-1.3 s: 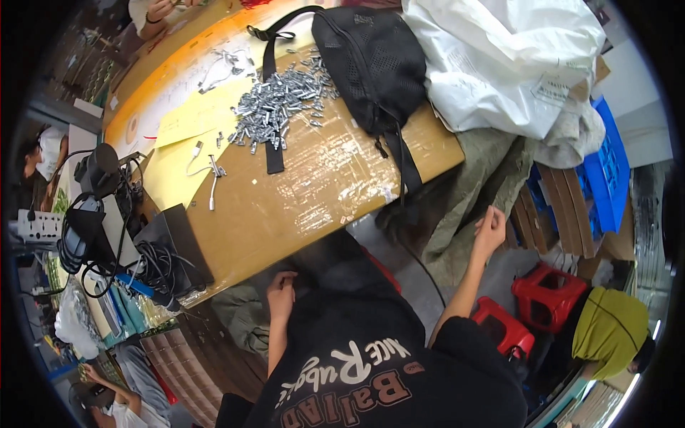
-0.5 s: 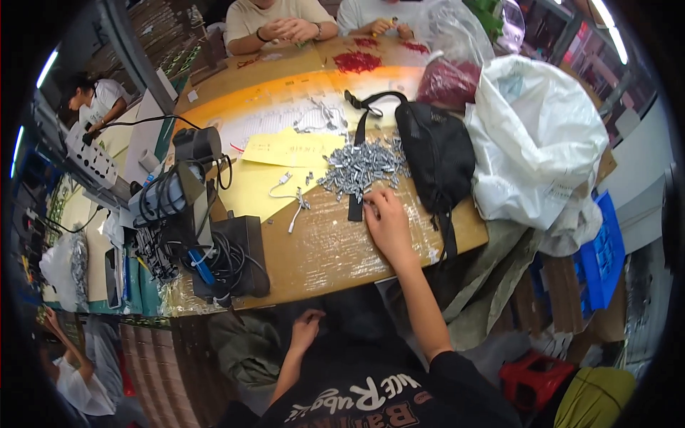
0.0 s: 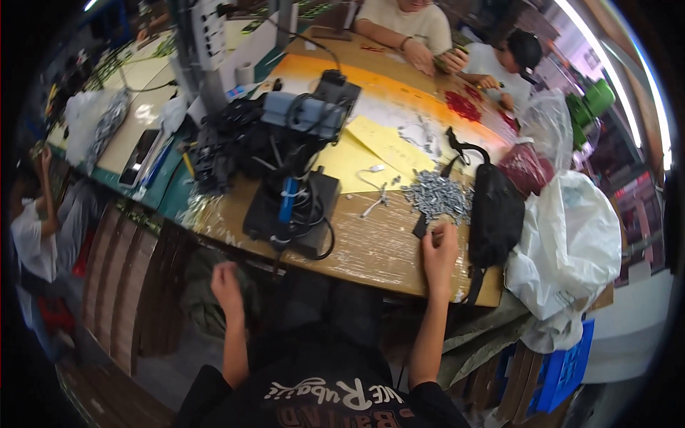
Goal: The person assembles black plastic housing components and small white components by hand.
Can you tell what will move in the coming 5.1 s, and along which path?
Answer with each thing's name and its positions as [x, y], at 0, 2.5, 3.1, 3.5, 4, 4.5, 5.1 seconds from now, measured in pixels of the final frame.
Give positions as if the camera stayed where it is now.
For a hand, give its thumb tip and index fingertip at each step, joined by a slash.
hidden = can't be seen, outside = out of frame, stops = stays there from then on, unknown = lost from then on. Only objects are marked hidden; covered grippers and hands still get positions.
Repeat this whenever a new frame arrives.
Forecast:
black plastic housing: hidden [415, 239] [424, 258] [424, 259] [427, 263] [423, 264] [418, 268]
small silver component: hidden [440, 246] [458, 248] [455, 249] [455, 250] [446, 248] [448, 254]
left hand: [229, 268]/[234, 268] [412, 260]/[407, 248] [410, 273]/[411, 262] [411, 275]/[411, 264] [413, 277]/[415, 267] [410, 277]/[413, 267] [403, 280]/[408, 270]
right hand: [428, 234]/[436, 237] [441, 248]/[444, 241] [461, 251]/[463, 245] [456, 251]/[458, 239] [456, 253]/[459, 247] [449, 253]/[454, 249] [452, 256]/[469, 241]

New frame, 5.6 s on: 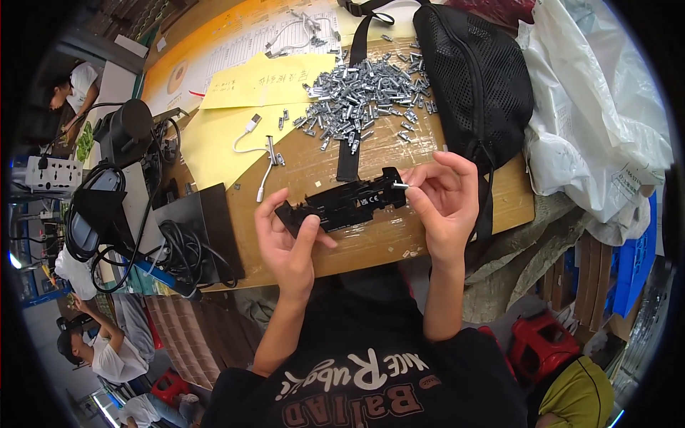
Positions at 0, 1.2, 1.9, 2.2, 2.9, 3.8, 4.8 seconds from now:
black plastic housing: [342, 204] [327, 210] [331, 213] [330, 213] [329, 212] [333, 220] [278, 327]
small silver component: [399, 185] [382, 190] [384, 193] [382, 193] [383, 190] [390, 197] [252, 293]
left hand: [313, 218]/[289, 190] [301, 223]/[275, 202] [301, 227]/[275, 206] [302, 226]/[274, 207] [302, 225]/[277, 205] [313, 251]/[291, 211] [259, 317]/[261, 309]
right hand: [408, 192]/[436, 153] [392, 195]/[407, 175] [394, 198]/[411, 180] [393, 197]/[414, 185] [393, 195]/[410, 186] [393, 205]/[393, 193] [285, 327]/[278, 301]

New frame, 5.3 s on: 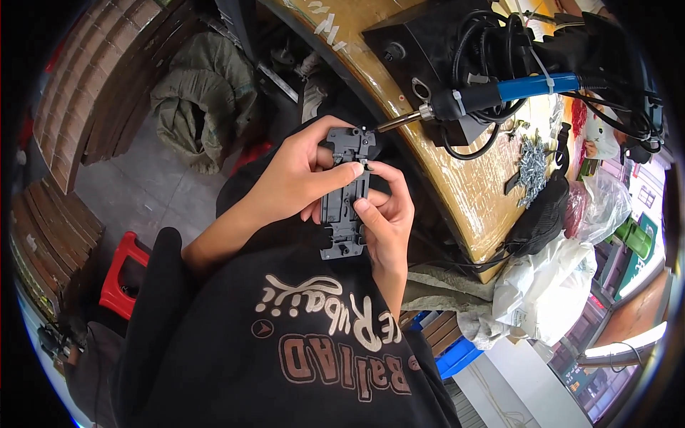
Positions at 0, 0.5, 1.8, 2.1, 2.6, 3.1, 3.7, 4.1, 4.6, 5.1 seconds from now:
black plastic housing: [345, 195] [342, 191] [346, 189] [342, 195] [340, 182] [375, 202] [414, 279] hidden hidden hidden
green woven sack: [444, 294] [444, 294] [444, 294] [444, 294] [444, 294] [444, 294] [444, 294] [421, 264] [416, 285] [458, 297]
left hand: [354, 168]/[354, 143] [353, 164]/[352, 141] [359, 160]/[355, 135] [353, 170]/[351, 143] [353, 159]/[352, 140] [357, 210]/[360, 180] [352, 190]/[345, 176] [350, 187]/[344, 176] [353, 191]/[343, 178] [343, 170]/[346, 166]
right hand: [355, 201]/[368, 164] [354, 196]/[364, 161] [357, 194]/[368, 159] [353, 200]/[364, 165] [346, 199]/[350, 171] [374, 221]/[384, 205] [408, 282]/[418, 290] [360, 264]/[357, 267] [390, 339]/[389, 337] [508, 210]/[529, 211]

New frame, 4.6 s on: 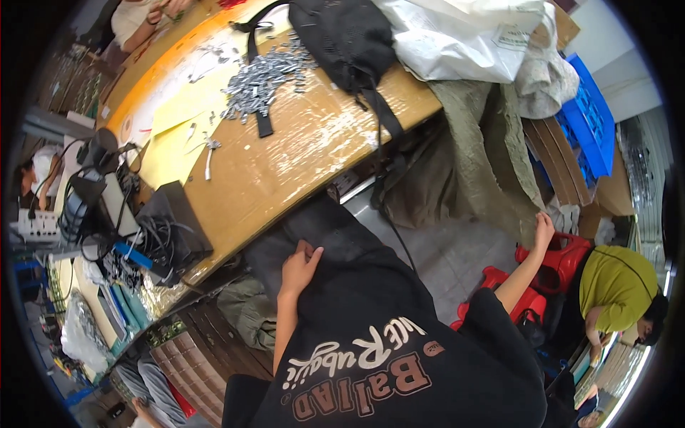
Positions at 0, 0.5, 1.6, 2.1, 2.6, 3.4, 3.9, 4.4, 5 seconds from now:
black plastic housing: hidden hidden hidden [196, 358] [289, 137] [257, 161] [256, 167] [255, 175] [249, 175]
green woven sack: [476, 166] [447, 158] stops
left hand: [320, 249]/[310, 253] [286, 266]/[288, 259] [107, 233]/[97, 233] [197, 361]/[198, 341] [296, 163]/[292, 144] [265, 163]/[235, 141] [289, 161]/[216, 148] [292, 163]/[209, 157] [272, 165]/[209, 157]
right hand: [537, 212]/[536, 209] [304, 110]/[298, 81] [312, 100]/[312, 95] [308, 116]/[306, 108] [302, 114]/[301, 104] [287, 143]/[280, 137] [287, 149]/[279, 141] [289, 152]/[280, 146] [287, 158]/[279, 147]

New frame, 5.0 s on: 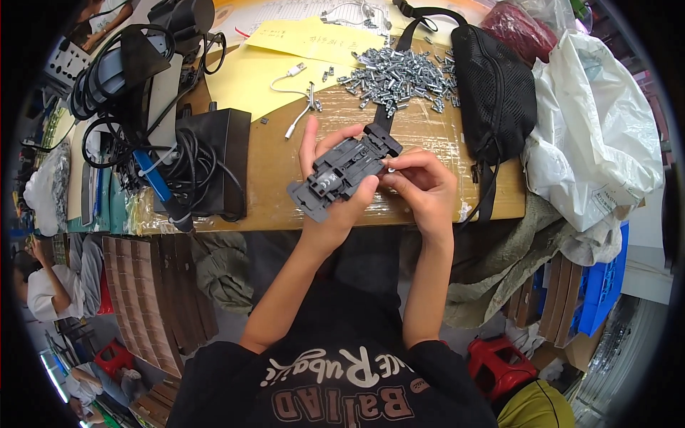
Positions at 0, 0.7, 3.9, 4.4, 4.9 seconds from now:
black plastic housing: [345, 171] [368, 152] [388, 192] [303, 312] [286, 297]
small silver component: [390, 168] [419, 155] [423, 159] [326, 275] [267, 259]
left hand: [378, 180]/[310, 117] [367, 164]/[357, 144] [375, 203]/[383, 181] [314, 275]/[339, 293] [285, 271]/[288, 262]
right hand: [387, 178]/[390, 163] [422, 159]/[432, 149] [422, 166]/[417, 156] [339, 275]/[330, 270] [294, 272]/[286, 247]

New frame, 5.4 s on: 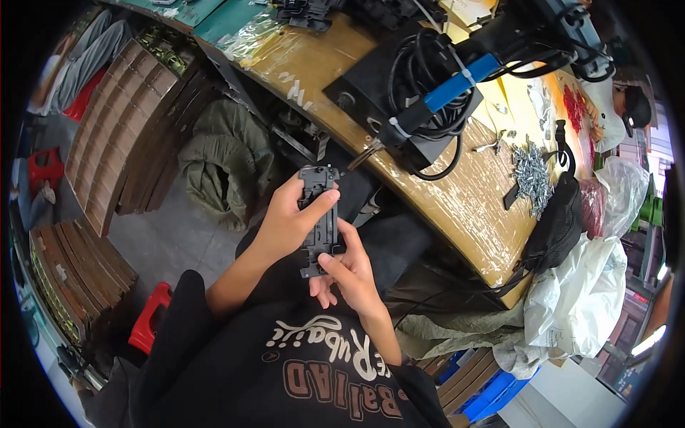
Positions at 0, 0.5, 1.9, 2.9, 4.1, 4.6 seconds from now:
black plastic housing: [319, 221] [328, 228] [337, 218] [518, 253] hidden hidden
green woven sack: [455, 326] [455, 326] [455, 326] [455, 326] [428, 295] [462, 316]
left hand: [332, 194]/[331, 186] [344, 206]/[343, 197] [348, 217]/[346, 206] [352, 238]/[354, 227] [351, 226]/[352, 221] [352, 232]/[353, 226]
right hand: [322, 256]/[326, 220] [327, 263]/[335, 227] [321, 240]/[323, 223] [522, 237]/[518, 244] [418, 295]/[417, 300] [463, 312]/[469, 313]

